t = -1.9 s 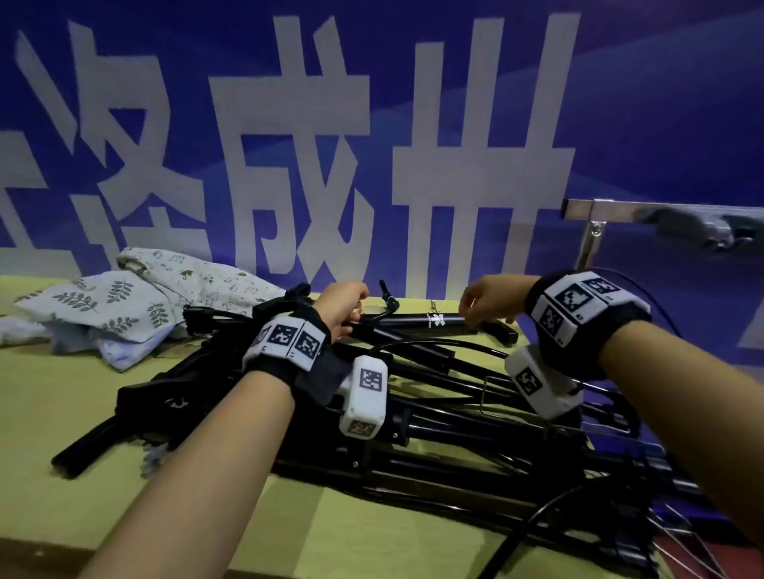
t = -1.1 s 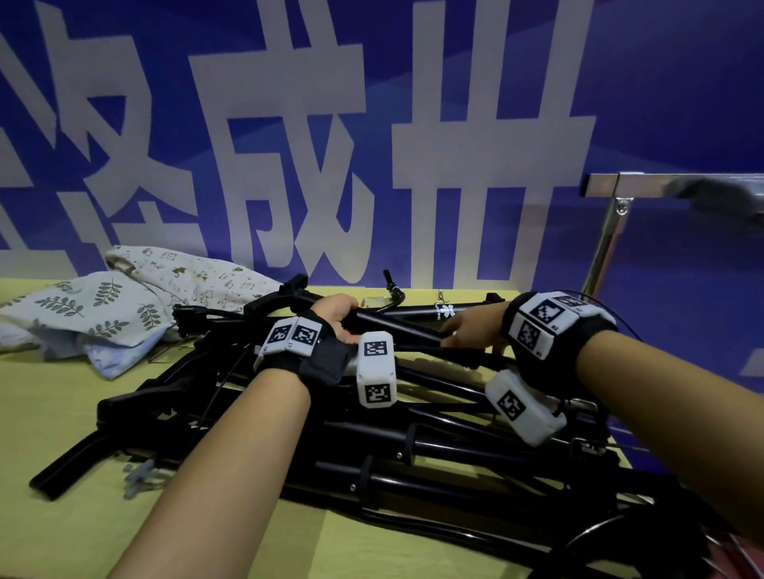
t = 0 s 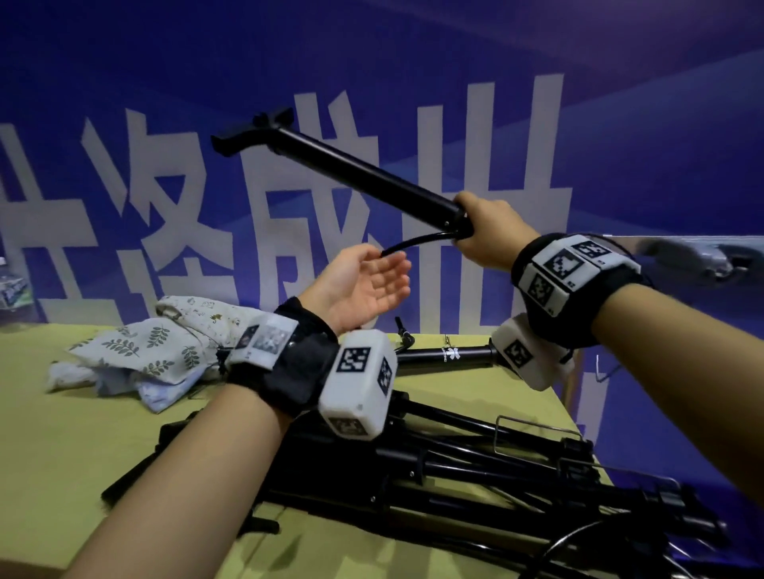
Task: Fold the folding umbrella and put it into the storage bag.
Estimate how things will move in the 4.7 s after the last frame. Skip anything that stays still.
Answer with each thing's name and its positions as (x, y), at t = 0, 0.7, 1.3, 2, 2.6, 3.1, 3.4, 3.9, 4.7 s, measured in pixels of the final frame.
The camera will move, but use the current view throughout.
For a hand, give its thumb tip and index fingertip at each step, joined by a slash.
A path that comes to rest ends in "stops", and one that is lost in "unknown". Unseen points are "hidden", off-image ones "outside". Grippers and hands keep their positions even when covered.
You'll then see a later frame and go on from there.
black bicycle pump with hose: (430, 209) (455, 265) (449, 320) (437, 333) (437, 343) (442, 351) (440, 349) (439, 346) (443, 350)
left hand: (381, 256)/(404, 261) (342, 235)/(355, 244) (356, 297)/(360, 305) (347, 313)/(351, 322) (356, 322)/(363, 328) (376, 323)/(377, 331) (380, 324)/(382, 332) (336, 315)/(350, 325) (346, 322)/(359, 331)
right hand: (458, 230)/(450, 214) (478, 269)/(463, 247) (597, 282)/(594, 284) (603, 333)/(608, 337) (612, 345)/(631, 351) (595, 358)/(620, 364) (589, 348)/(604, 359) (591, 351)/(594, 351) (592, 358)/(609, 362)

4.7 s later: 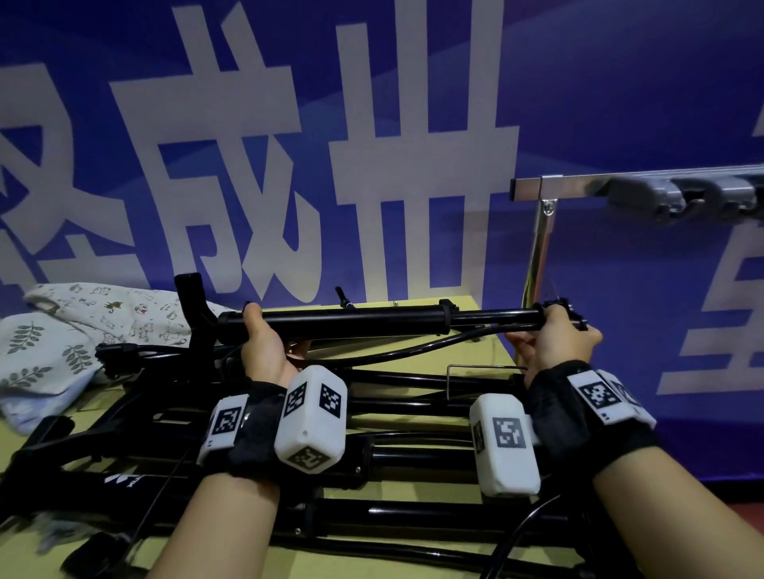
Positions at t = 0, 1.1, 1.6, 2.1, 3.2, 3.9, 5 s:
black bicycle pump with hose: (382, 321) (379, 323) (380, 325) (394, 316) (402, 315) (398, 333) (428, 289)
left hand: (263, 298)/(284, 307) (312, 299)/(329, 321) (317, 299)/(333, 321) (304, 293)/(333, 304) (324, 295)/(334, 305) (324, 302)/(335, 315) (307, 300)/(322, 296)
right hand: (545, 313)/(564, 316) (502, 312)/(507, 316) (495, 321)/(502, 323) (519, 312)/(519, 309) (509, 309)/(528, 297) (447, 314)/(429, 317) (456, 312)/(446, 286)

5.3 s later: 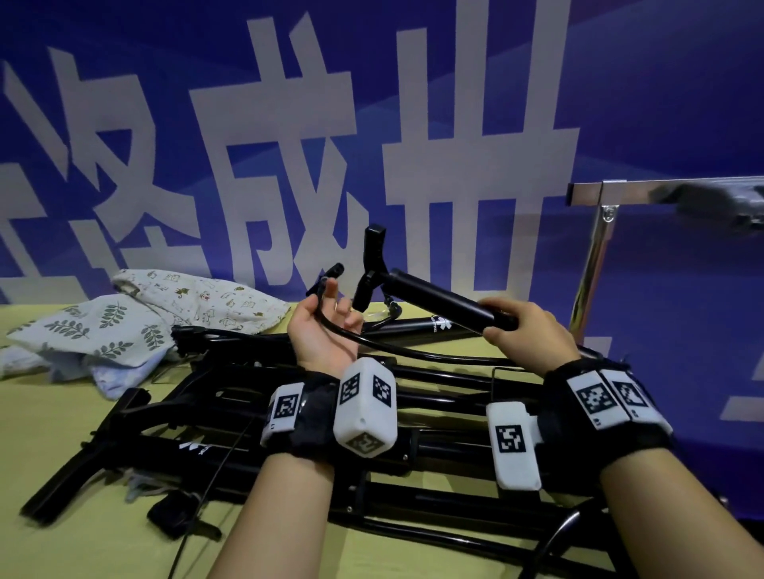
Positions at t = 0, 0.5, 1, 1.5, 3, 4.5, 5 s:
black bicycle pump with hose: (454, 307) (440, 322) (440, 329) (433, 334) (440, 364) stops
left hand: (319, 295)/(334, 282) (325, 290)/(306, 293) (326, 299)/(342, 284) (312, 304)/(319, 307) (315, 300)/(335, 318) (327, 316)/(334, 328) (328, 319)/(336, 327)
right hand: (487, 325)/(475, 298) (478, 336)/(460, 310) (475, 340)/(456, 314) (465, 341)/(458, 324) (474, 369)/(451, 352) unknown

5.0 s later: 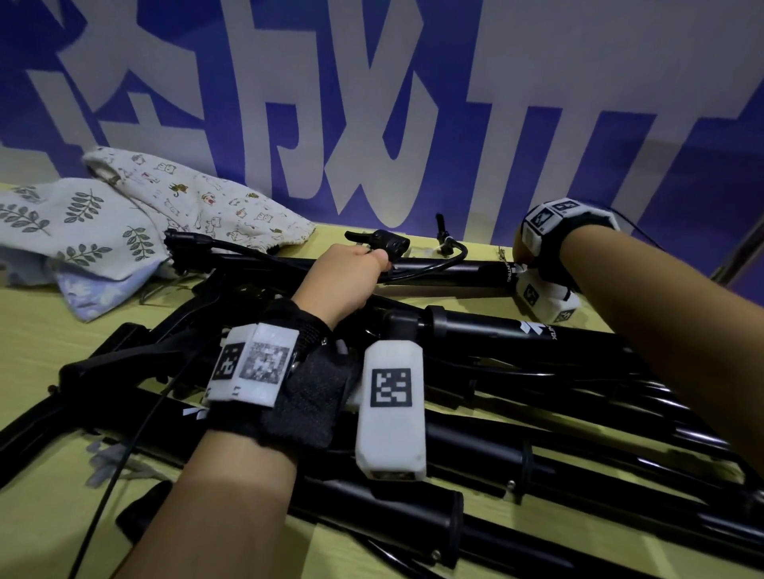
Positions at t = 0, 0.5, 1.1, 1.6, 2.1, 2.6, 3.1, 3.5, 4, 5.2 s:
black bicycle pump with hose: (531, 338) (533, 338) (526, 338) (499, 326) (507, 342) (535, 353) stops
small metal inflation needle: hidden hidden (491, 183) (468, 246) (455, 250) (442, 252) (432, 251) (432, 254) (430, 258) (429, 270)
left hand: (383, 253)/(388, 265) (380, 252)/(388, 266) (344, 230)/(368, 245) (302, 218)/(329, 227) (337, 220)/(349, 225) (412, 258)/(408, 267) (415, 254)/(411, 260) (419, 257)/(414, 263) (415, 256)/(412, 259) (428, 271)/(427, 280)
right hand: (521, 308)/(500, 298) (507, 266)/(526, 260) (500, 184)/(500, 204) (483, 259)/(474, 267) (474, 251)/(448, 268) (459, 252)/(456, 251) (449, 253)/(448, 253) (446, 254)/(448, 259) (445, 256)/(447, 258) (423, 286)/(435, 278)

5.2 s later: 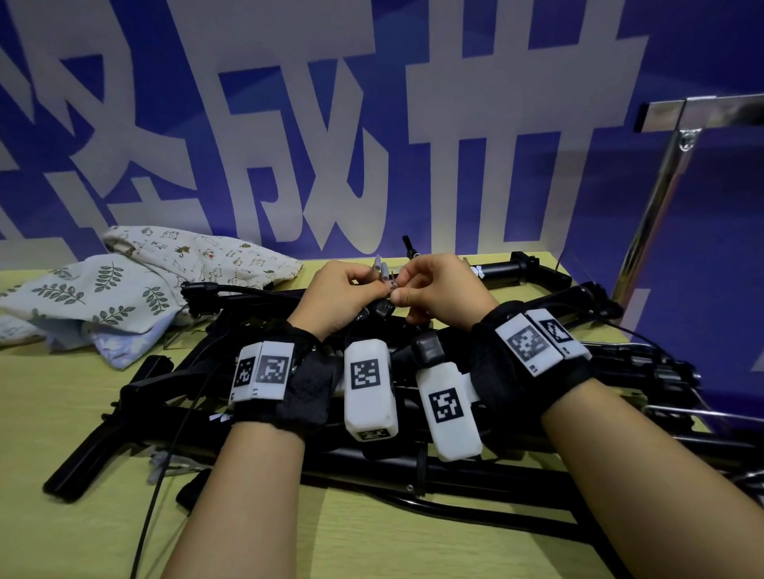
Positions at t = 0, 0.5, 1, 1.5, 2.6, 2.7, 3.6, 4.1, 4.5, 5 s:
black bicycle pump with hose: (480, 334) (489, 336) (531, 331) (600, 239) (563, 220) (537, 219) (530, 200) (574, 154) (573, 19) (639, 108)
cream drawstring bag with small prints: (203, 257) (203, 257) (203, 257) (203, 257) (203, 257) (214, 267) (240, 221) (260, 103) (487, 157) (719, 156)
left hand: (390, 283)/(391, 290) (351, 256)/(366, 265) (375, 281)/(369, 265) (389, 274)/(383, 250) (240, 236)/(246, 232) (231, 247)/(231, 256) (226, 193)/(230, 189) (240, 78)/(249, 2) (387, 122)/(459, 48) (426, 144)/(522, 64)
right hand: (388, 295)/(396, 287) (396, 303)/(401, 313) (489, 359)/(452, 346) (508, 314)/(450, 293) (438, 247)/(395, 217) (428, 234)/(385, 203) (421, 212)/(393, 186) (462, 141)/(435, 91) (560, 63)/outside (627, 160)/(576, 109)

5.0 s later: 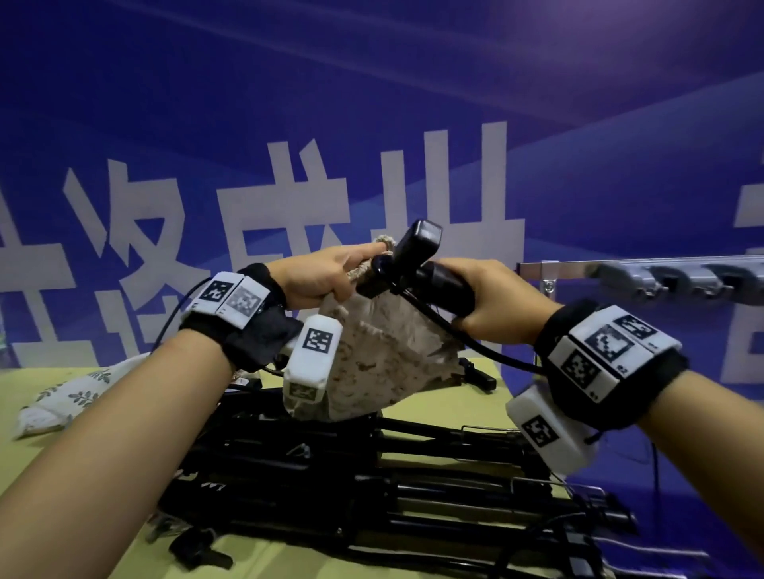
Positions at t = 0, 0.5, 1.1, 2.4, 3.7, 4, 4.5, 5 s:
black bicycle pump with hose: (454, 293) (526, 311) (509, 269) (380, 229) (579, 184) (649, 207) (665, 317) (646, 385)
cream drawstring bag with small prints: (382, 346) (389, 341) (398, 364) (396, 344) (641, 335) (710, 356) outside (723, 493)
left hand: (348, 308)/(404, 265) (363, 311)/(417, 261) (396, 287)/(449, 258) (400, 219)/(387, 219) (609, 200)/(599, 199) (688, 227)/(676, 229) (698, 312)/(697, 302) (675, 396)/(675, 387)
right hand: (453, 317)/(426, 291) (453, 309)/(447, 284) (420, 308)/(446, 317) (501, 344)/(458, 332) (739, 209)/(720, 208) outside outside outside

